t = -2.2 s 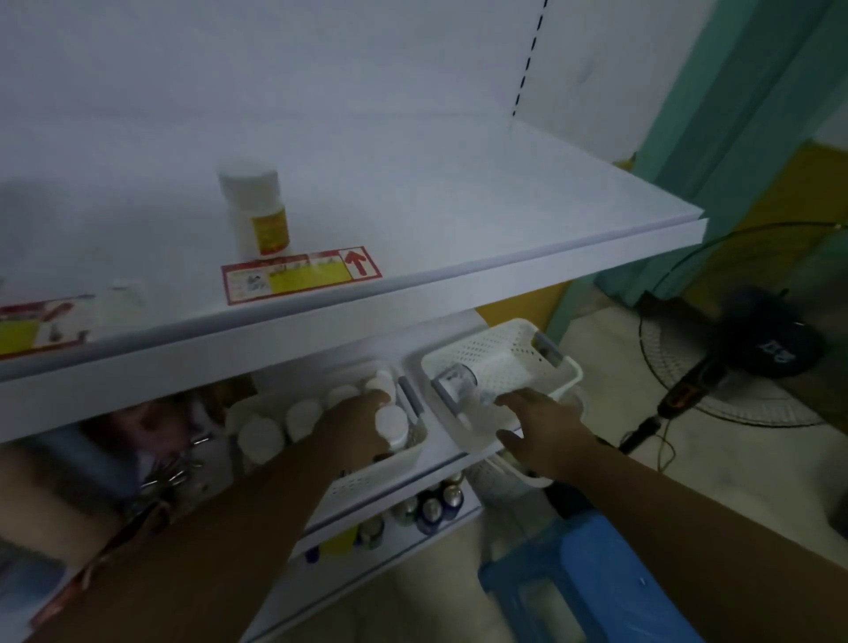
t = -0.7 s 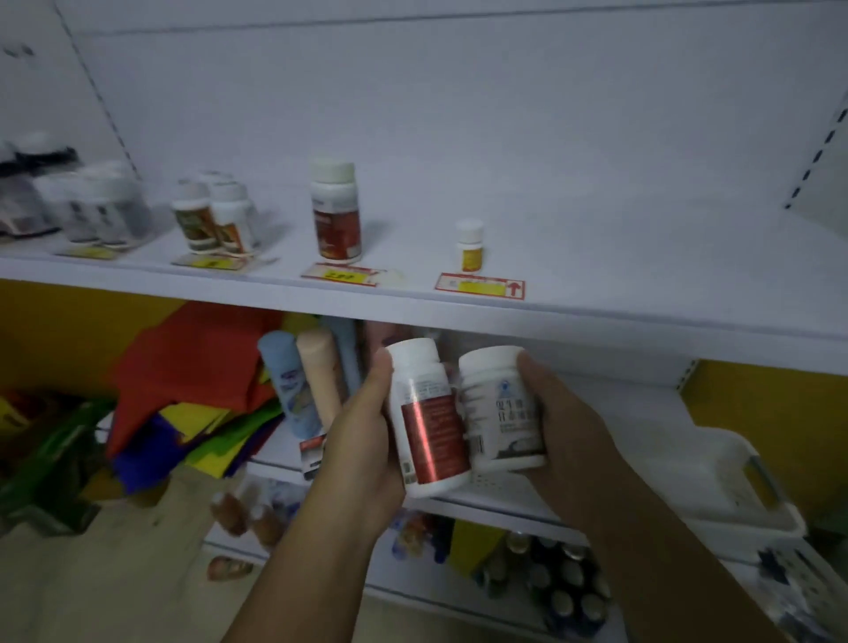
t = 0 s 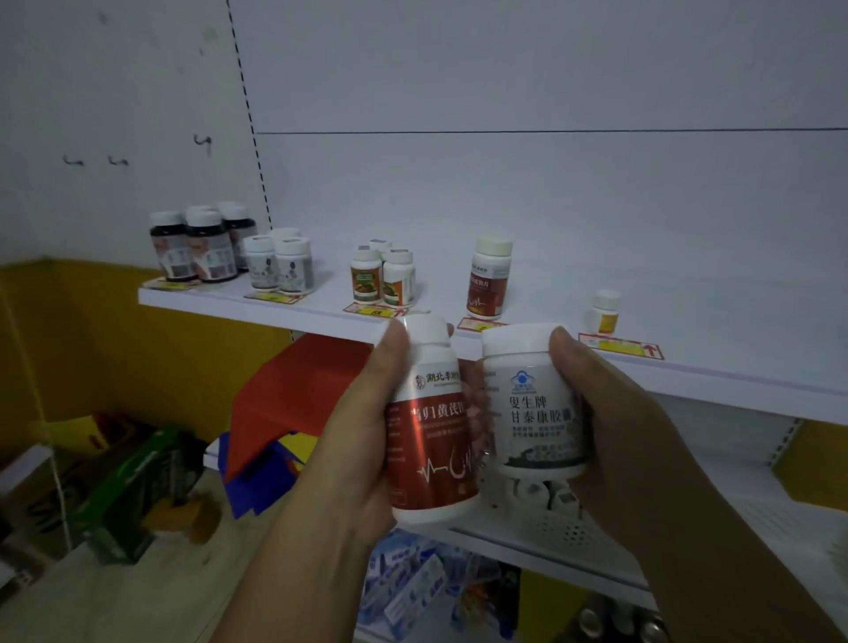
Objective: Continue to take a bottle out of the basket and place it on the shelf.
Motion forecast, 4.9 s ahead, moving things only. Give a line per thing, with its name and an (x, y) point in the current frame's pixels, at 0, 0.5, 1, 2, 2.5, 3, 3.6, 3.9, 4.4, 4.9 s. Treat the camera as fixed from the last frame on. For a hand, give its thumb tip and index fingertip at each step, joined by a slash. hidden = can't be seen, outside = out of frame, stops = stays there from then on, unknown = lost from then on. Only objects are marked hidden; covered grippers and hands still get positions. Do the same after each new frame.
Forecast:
white bottle with red label: (429, 422) (518, 203) hidden hidden hidden hidden (526, 279) stops
wide white bottle with grey label: (533, 400) (641, 234) (465, 207) (274, 178) (292, 229) hidden hidden hidden hidden hidden
left hand: (415, 325)/(478, 350) (557, 161)/(557, 139) unknown
right hand: (556, 350)/(492, 345) (663, 209)/(616, 199) unknown

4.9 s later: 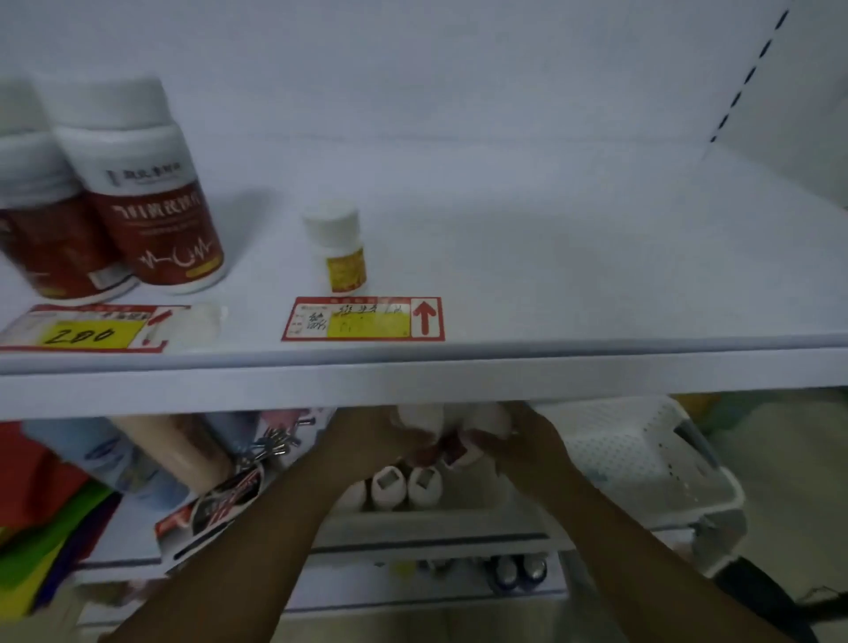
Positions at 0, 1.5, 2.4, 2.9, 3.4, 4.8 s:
white bottle with red label: (420, 423) hidden hidden (10, 45) (34, 93) (38, 70)
white bottle with red label: (480, 431) hidden outside (156, 69) (203, 113) (217, 140)

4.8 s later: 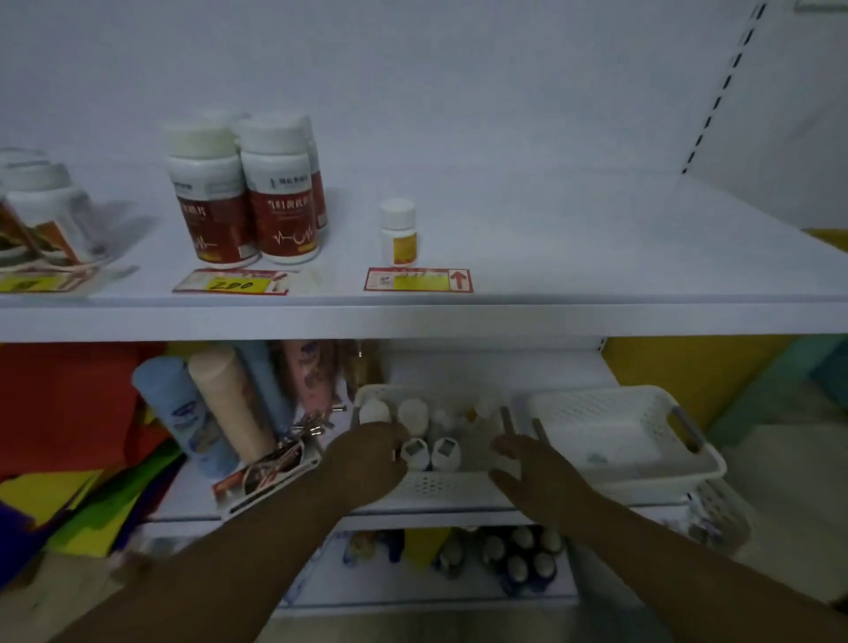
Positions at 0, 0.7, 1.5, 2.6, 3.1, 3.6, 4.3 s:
white bottle with orange and green label: (416, 453) (413, 430) hidden hidden outside outside outside
white bottle with orange and green label: (447, 453) (452, 417) outside hidden outside outside (84, 165)
left hand: (405, 452)/(408, 432) (423, 438)/(411, 426) unknown
right hand: (488, 469)/(489, 438) (441, 435)/(444, 417) outside/(657, 591) unknown

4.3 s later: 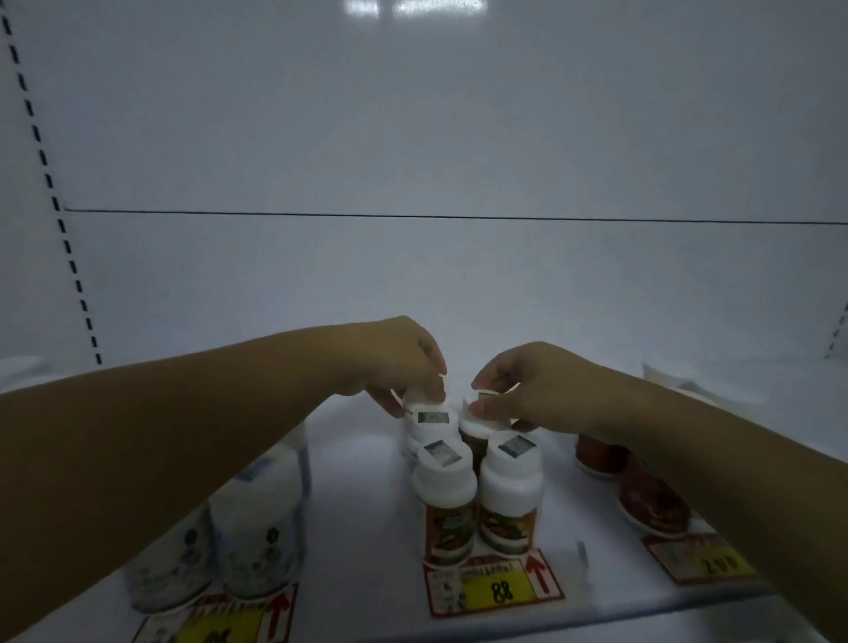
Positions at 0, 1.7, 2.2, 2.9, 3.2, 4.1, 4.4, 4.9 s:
white bottle with orange and green label: (482, 422) (486, 444) stops
small white bottle with yellow label: hidden hidden outside outside (746, 636) outside outside outside
left hand: (444, 395)/(448, 380) outside outside unknown
right hand: (464, 404)/(466, 393) outside outside unknown

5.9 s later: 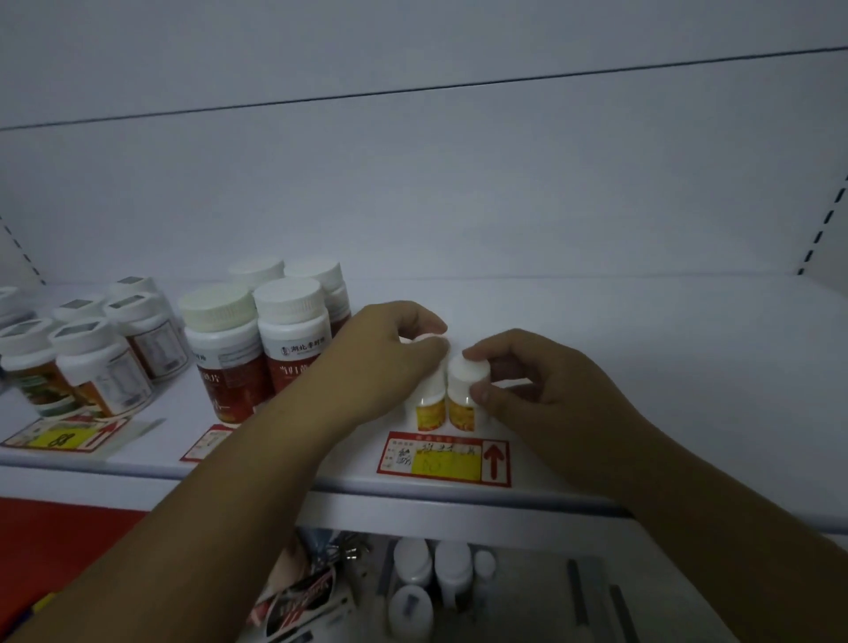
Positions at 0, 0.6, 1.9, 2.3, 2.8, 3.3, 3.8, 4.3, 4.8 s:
white bottle with red label: (453, 571) (453, 571) (465, 567) (429, 609) hidden outside (215, 328) (188, 139) (277, 210)
small white bottle with yellow label: (485, 565) (485, 565) (495, 565) (492, 610) hidden outside (473, 336) (466, 342) (466, 342)
left hand: (448, 328)/(454, 329) (388, 627)/(406, 622) (475, 573)/(452, 548) (429, 597)/(407, 544) unknown
right hand: (467, 381)/(467, 366) outside (485, 567)/(486, 573) (503, 616)/(502, 614) unknown

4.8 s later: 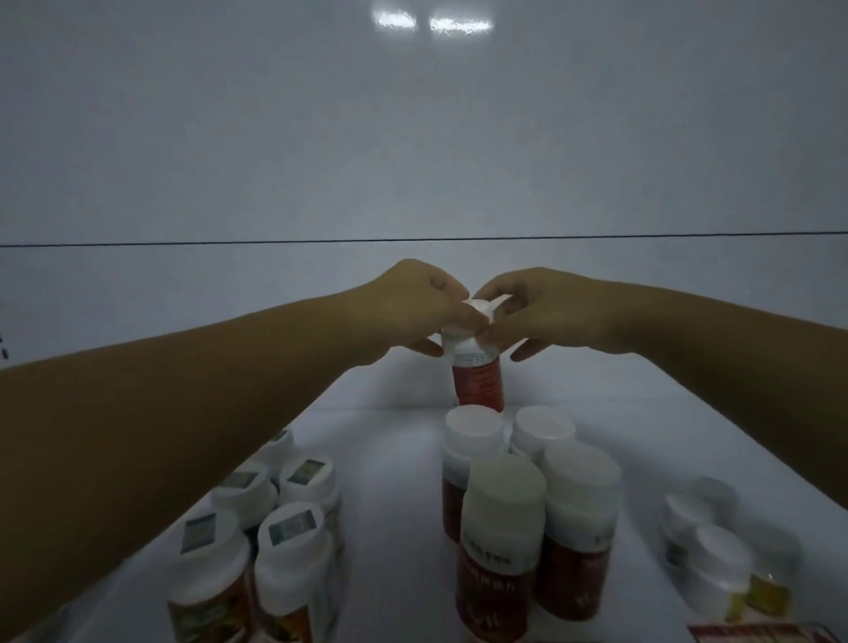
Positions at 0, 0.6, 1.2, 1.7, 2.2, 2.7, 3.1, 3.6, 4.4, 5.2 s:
white bottle with red label: (474, 355) (467, 305) (468, 362) (479, 392) (475, 404) (471, 415) stops
left hand: (487, 325)/(477, 307) (472, 244)/(471, 244) (469, 333)/(462, 336) (479, 379)/(462, 378) (672, 416)/(610, 332) outside outside outside unknown
right hand: (474, 343)/(462, 318) (459, 277)/(452, 259) (480, 326)/(463, 318) (483, 380)/(476, 369) (749, 462)/(702, 351) outside outside outside outside unknown

